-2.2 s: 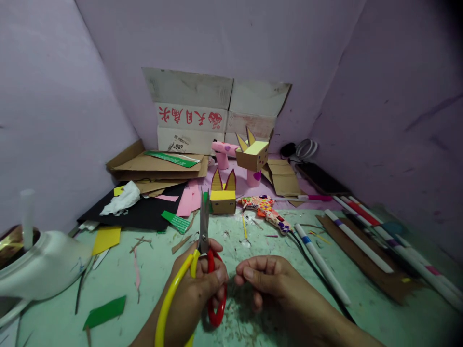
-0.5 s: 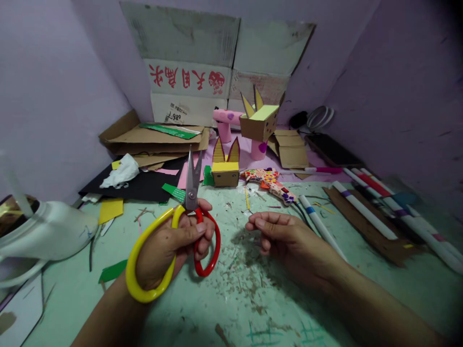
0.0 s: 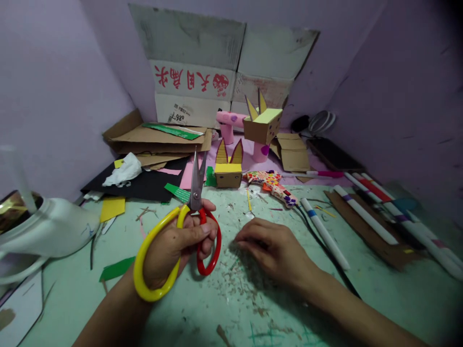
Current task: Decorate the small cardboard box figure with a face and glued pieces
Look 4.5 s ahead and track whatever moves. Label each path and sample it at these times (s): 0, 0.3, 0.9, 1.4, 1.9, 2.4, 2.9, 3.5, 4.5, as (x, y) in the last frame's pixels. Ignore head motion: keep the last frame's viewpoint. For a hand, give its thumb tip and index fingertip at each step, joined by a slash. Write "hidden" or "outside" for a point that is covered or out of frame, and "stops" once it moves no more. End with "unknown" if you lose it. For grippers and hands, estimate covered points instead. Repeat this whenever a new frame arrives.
scissors with red and yellow handles: (194, 209) (190, 209) (191, 208) (220, 230) (222, 228) (222, 227) (212, 222) (217, 223) (219, 224)
tiny paper piece: (250, 223) (250, 223) (248, 222) (241, 237) (242, 237) (242, 237) (241, 237) (241, 247) (241, 247)
left hand: (217, 225)/(212, 207) (212, 223)/(209, 207) (214, 225)/(208, 208) (244, 239)/(236, 224) (247, 239)/(238, 223) (245, 237)/(239, 223) (241, 239)/(230, 220) (247, 240)/(234, 224) (247, 239)/(235, 224)
right hand: (240, 242)/(234, 245) (242, 249)/(234, 253) (244, 227)/(252, 238) (242, 235)/(252, 249) (239, 230)/(245, 249) (238, 230)/(242, 248) (240, 237)/(237, 239) (244, 246)/(241, 254) (241, 246)/(240, 258)

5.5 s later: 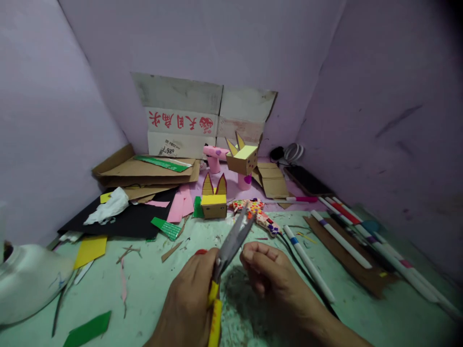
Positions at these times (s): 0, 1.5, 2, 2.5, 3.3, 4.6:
right hand: (241, 249)/(249, 268) (249, 251)/(248, 265) (246, 250)/(245, 262) (244, 249)/(249, 261) (248, 268)/(248, 274) (252, 276)/(248, 273)

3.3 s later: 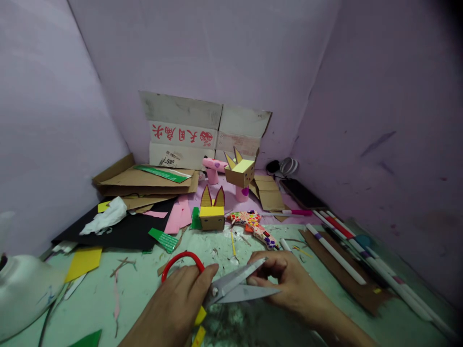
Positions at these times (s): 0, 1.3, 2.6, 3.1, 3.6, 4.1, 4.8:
scissors with red and yellow handles: (211, 295) (210, 293) (210, 294) (208, 292) (204, 287) (200, 283) (207, 291)
left hand: (187, 300)/(217, 268) (179, 306)/(216, 271) (179, 301)/(213, 273) (175, 299)/(211, 272) unknown
right hand: (245, 283)/(245, 289) (249, 291)/(245, 288) (238, 288)/(244, 287) (240, 293)/(243, 284) (239, 281)/(245, 280) (239, 287)/(250, 278) (243, 282)/(250, 277)

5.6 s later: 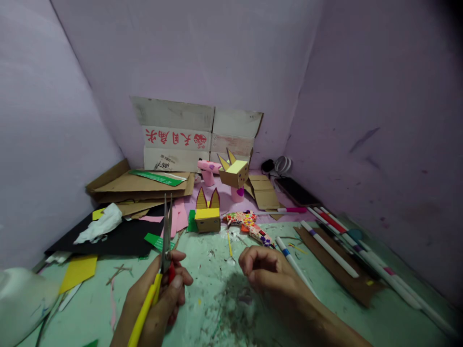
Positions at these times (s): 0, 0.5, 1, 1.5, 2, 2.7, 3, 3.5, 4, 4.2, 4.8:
scissors with red and yellow handles: (164, 267) (177, 276) (194, 287) (203, 285) (189, 281) (188, 278) (187, 277) (188, 279) (201, 294) stops
tiny paper piece: hidden (241, 254) (242, 257) (242, 256) (217, 297) (216, 297) (215, 299) (216, 301) (217, 303) (218, 303) (221, 303)
left hand: (182, 266)/(181, 256) (192, 276)/(192, 266) (195, 286)/(206, 272) (203, 291)/(207, 264) (220, 295)/(206, 275) (220, 289)/(206, 277) (218, 288)/(204, 275) (216, 293)/(205, 275) (212, 301)/(214, 287) (212, 301)/(215, 289) (215, 302)/(217, 291)
right hand: (250, 279)/(250, 276) (244, 259)/(241, 253) (243, 259)/(242, 256) (242, 258)/(243, 260) (215, 298)/(217, 297) (215, 301)/(212, 298) (215, 304)/(210, 299) (226, 294)/(216, 295) (225, 307)/(218, 314) (225, 307)/(220, 314) (227, 310)/(223, 319)

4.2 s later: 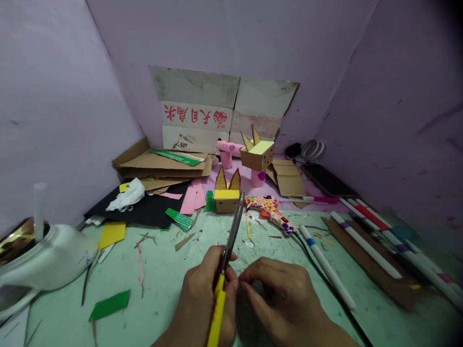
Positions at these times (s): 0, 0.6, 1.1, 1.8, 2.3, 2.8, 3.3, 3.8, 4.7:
scissors with red and yellow handles: (224, 268) (225, 269) (220, 267) (236, 269) (230, 266) (205, 255) (232, 267) (232, 269) (231, 270)
tiny paper piece: (238, 279) (240, 279) (249, 266) hidden hidden (270, 250) hidden hidden hidden
left hand: (233, 276)/(237, 266) (235, 278)/(238, 268) (231, 266)/(233, 262) (222, 275)/(240, 249) (219, 275)/(234, 248) (207, 253)/(210, 233) (216, 271)/(234, 244) (207, 274)/(235, 247) (206, 277)/(231, 249)
right hand: (246, 283)/(239, 289) (246, 286)/(242, 293) (248, 270)/(252, 275) (273, 259)/(271, 258) (267, 255)/(264, 259) (271, 252)/(269, 259) (267, 251)/(264, 258) (267, 258)/(253, 264) (266, 259)/(259, 264)

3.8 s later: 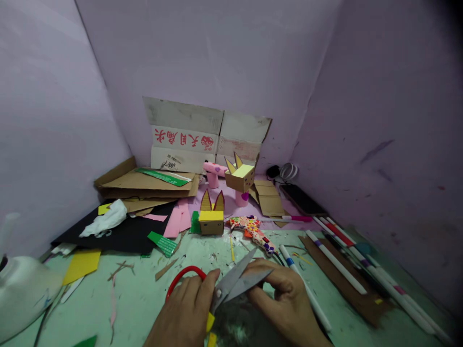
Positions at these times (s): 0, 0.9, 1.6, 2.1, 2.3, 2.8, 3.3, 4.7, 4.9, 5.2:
scissors with red and yellow handles: (215, 298) (214, 300) (214, 303) (199, 283) (196, 280) (192, 275) hidden (220, 301) stops
left hand: (188, 306)/(218, 273) (187, 310)/(214, 275) (188, 318)/(216, 282) (194, 300)/(207, 263) unknown
right hand: (247, 282)/(233, 290) (246, 284)/(239, 290) (245, 283)/(238, 300) (239, 274)/(237, 286) (242, 274)/(237, 283) (244, 268)/(237, 289) (244, 268)/(239, 278) (252, 266)/(251, 284) (251, 273)/(254, 295) (249, 273)/(254, 304)

